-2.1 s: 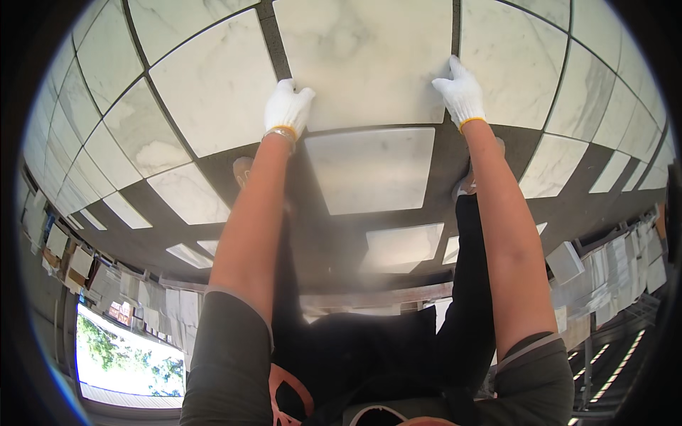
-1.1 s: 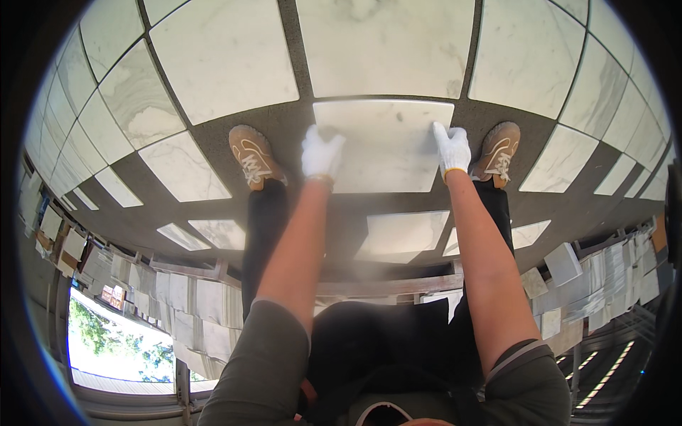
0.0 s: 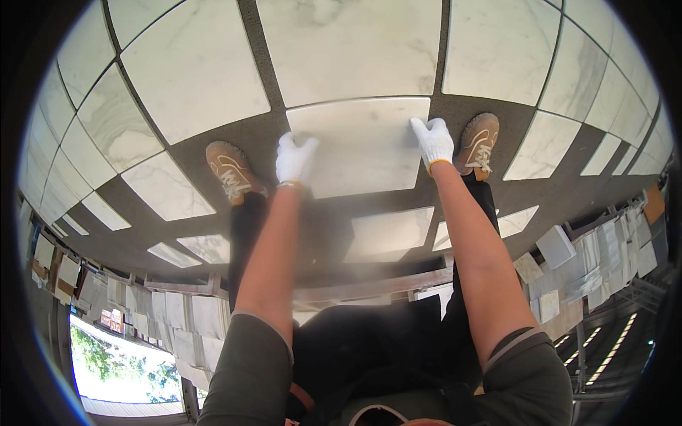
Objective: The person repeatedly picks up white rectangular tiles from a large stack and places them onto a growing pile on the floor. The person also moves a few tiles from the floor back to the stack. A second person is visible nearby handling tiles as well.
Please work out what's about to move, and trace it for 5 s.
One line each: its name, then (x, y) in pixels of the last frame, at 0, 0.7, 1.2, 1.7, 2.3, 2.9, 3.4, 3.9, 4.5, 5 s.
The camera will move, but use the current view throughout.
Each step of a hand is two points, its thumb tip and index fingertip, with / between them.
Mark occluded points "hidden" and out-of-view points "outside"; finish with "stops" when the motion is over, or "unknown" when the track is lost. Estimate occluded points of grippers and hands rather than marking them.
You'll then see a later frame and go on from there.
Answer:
left hand: (314, 141)/(290, 136) (277, 239)/(281, 228) (238, 369)/(238, 365) (241, 365)/(242, 356) (274, 398)/(277, 394) (87, 316)/(92, 314) outside (643, 277)/(657, 261) unknown
right hand: (411, 122)/(427, 128) (374, 250)/(383, 227) (547, 312)/(547, 287) (530, 297)/(529, 266) (568, 323)/(565, 306) (418, 367)/(423, 349) (470, 326)/(465, 323) (470, 326)/(467, 316) (516, 294)/(510, 289) (578, 305)/(578, 299)

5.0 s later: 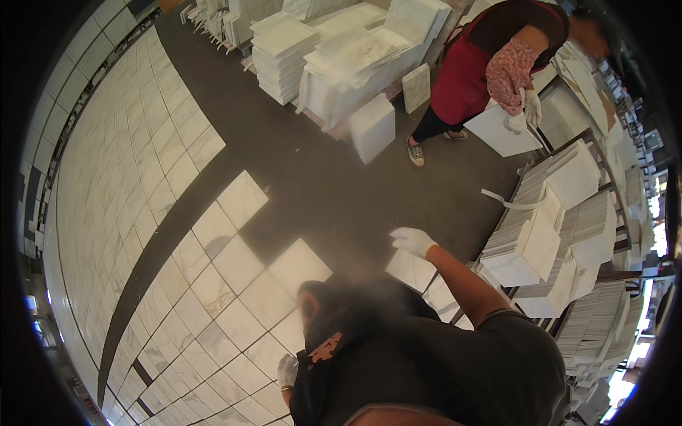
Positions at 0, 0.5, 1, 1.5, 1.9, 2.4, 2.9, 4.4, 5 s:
long white foam strip: hidden hidden hidden hidden hidden hidden hidden (298, 2) (240, 16)
left hand: (286, 358)/(290, 357) (223, 257)/(225, 260) (208, 138)/(209, 139) (198, 150)/(198, 154) (199, 119)/(201, 119) (233, 53)/(237, 55) (270, 34)/(270, 35) (281, 13)/(283, 12) (248, 20)/(250, 22)
right hand: (398, 243)/(393, 240) (370, 202)/(375, 199) (352, 195)/(351, 197) (315, 70)/(319, 71) (305, 85)/(311, 87) (280, 98)/(290, 102) (308, 51)/(316, 53) (350, 3)/(363, 6) outside

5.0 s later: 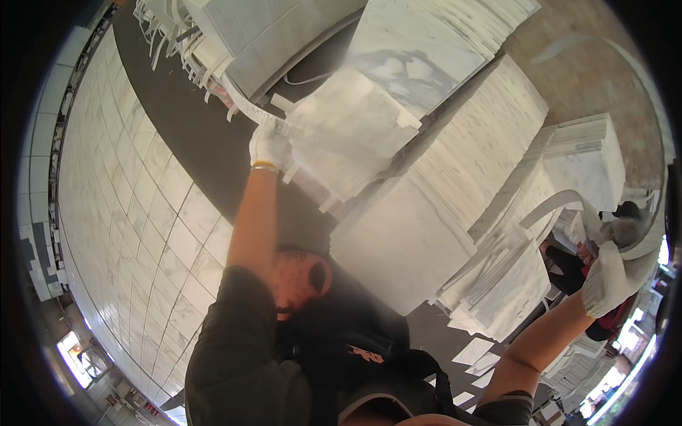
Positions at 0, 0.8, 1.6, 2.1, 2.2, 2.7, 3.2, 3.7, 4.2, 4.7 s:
long white foam strip: (243, 104) (268, 120) (291, 115) (304, 86) (308, 73) (358, 75) (376, 47) (384, 75) (373, 105) (380, 105)
left hand: (274, 120)/(279, 118) (244, 136)/(280, 122) (215, 83)/(237, 66) (189, 68)/(207, 56) (180, 59)/(201, 45) (266, 45)/(280, 40) outside (328, 39)/(327, 39) (329, 76)/(330, 81) (413, 171)/(408, 152)
right hand: (609, 237)/(637, 210) (285, 155)/(268, 118) (369, 187)/(385, 159) (445, 231)/(461, 224) (447, 230)/(460, 225) (438, 228)/(453, 221) (436, 228)/(452, 219) (437, 227)/(451, 219) (440, 231)/(454, 224) (441, 234)/(458, 225)

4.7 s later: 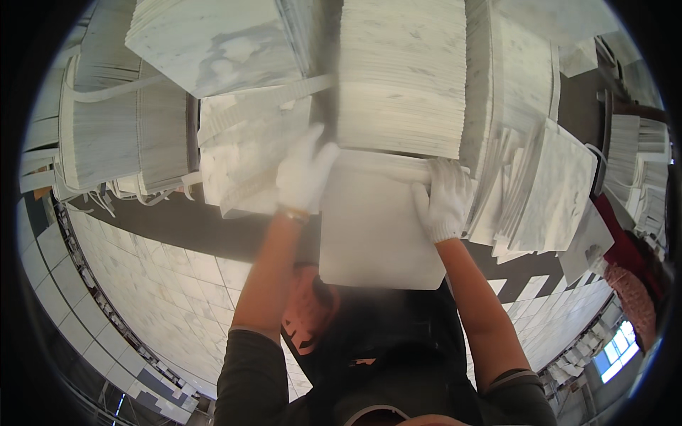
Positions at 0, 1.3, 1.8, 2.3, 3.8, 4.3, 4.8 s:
bunch of upright white marble tiles: (384, 218) (380, 222) (390, 220) (399, 215) (389, 220) (386, 215) (382, 218)
left hand: (330, 150)/(314, 130) (342, 146)/(322, 159) (359, 148)/(350, 145) (360, 147)/(357, 142) (354, 149)/(347, 146) (339, 150)/(335, 149) (334, 153)/(330, 153)
right hand: (421, 187)/(435, 163) (442, 161)/(451, 161) (453, 169)/(449, 162) (451, 142)/(457, 130) (440, 157)/(441, 152) (445, 167)/(440, 162) (442, 160)/(438, 164)

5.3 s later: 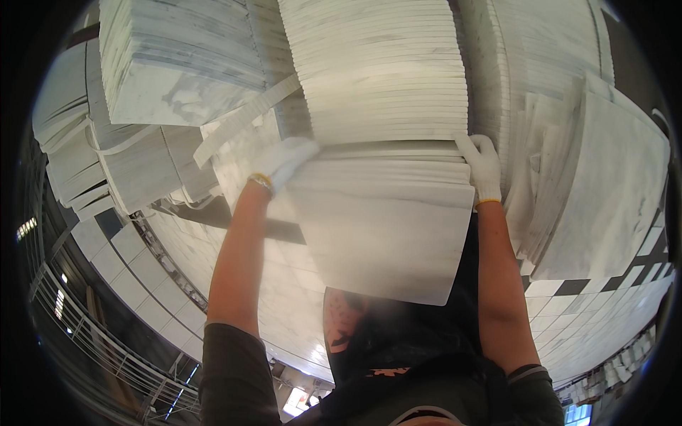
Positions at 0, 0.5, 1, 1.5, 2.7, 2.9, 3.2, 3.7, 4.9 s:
left hand: (314, 147)/(312, 147) (332, 142)/(317, 150) (335, 139)/(319, 149) (338, 140)/(321, 149) (337, 148)/(319, 161) (338, 150)/(321, 160) (336, 151)/(320, 161) (312, 151)/(298, 157) (316, 148)/(315, 143)
right hand: (460, 135)/(463, 143) (462, 135)/(465, 145) (461, 133)/(470, 143) (462, 134)/(474, 144) (460, 147)/(469, 147) (460, 154)/(470, 150) (456, 147)/(466, 149) (463, 144)/(470, 141) (483, 134)/(489, 127)

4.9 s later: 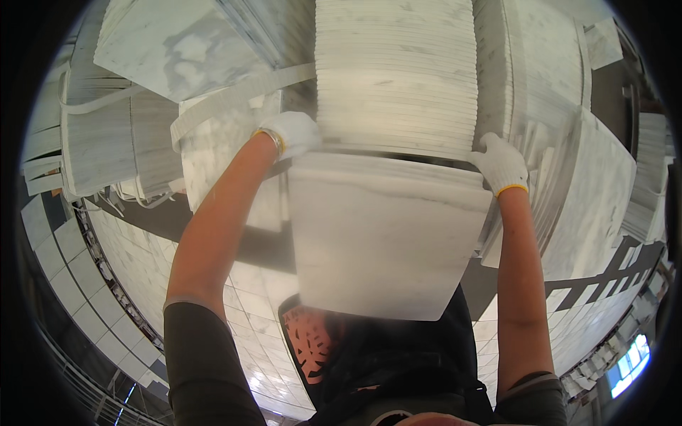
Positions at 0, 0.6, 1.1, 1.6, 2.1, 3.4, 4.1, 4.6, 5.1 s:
white marble tile with a dark vein: (392, 151) (410, 151) (428, 151) (446, 145) (544, 126) (434, 34) (579, 212) (566, 234) (564, 236)
left hand: (309, 148)/(305, 145) (358, 136)/(351, 129) (398, 142)/(391, 140) (408, 142)/(396, 131) (455, 67)/(429, 27) outside (551, 133)/(543, 127) (535, 193)/(527, 174) (529, 193)/(517, 165)
right hand: (480, 154)/(483, 149) (484, 163)/(484, 160) (490, 155)/(490, 158) (522, 159)/(527, 157) (637, 165)/(647, 151) (527, 61)/(521, 54) (623, 224)/(609, 215) (608, 243)/(600, 240) (633, 259)/(631, 248)

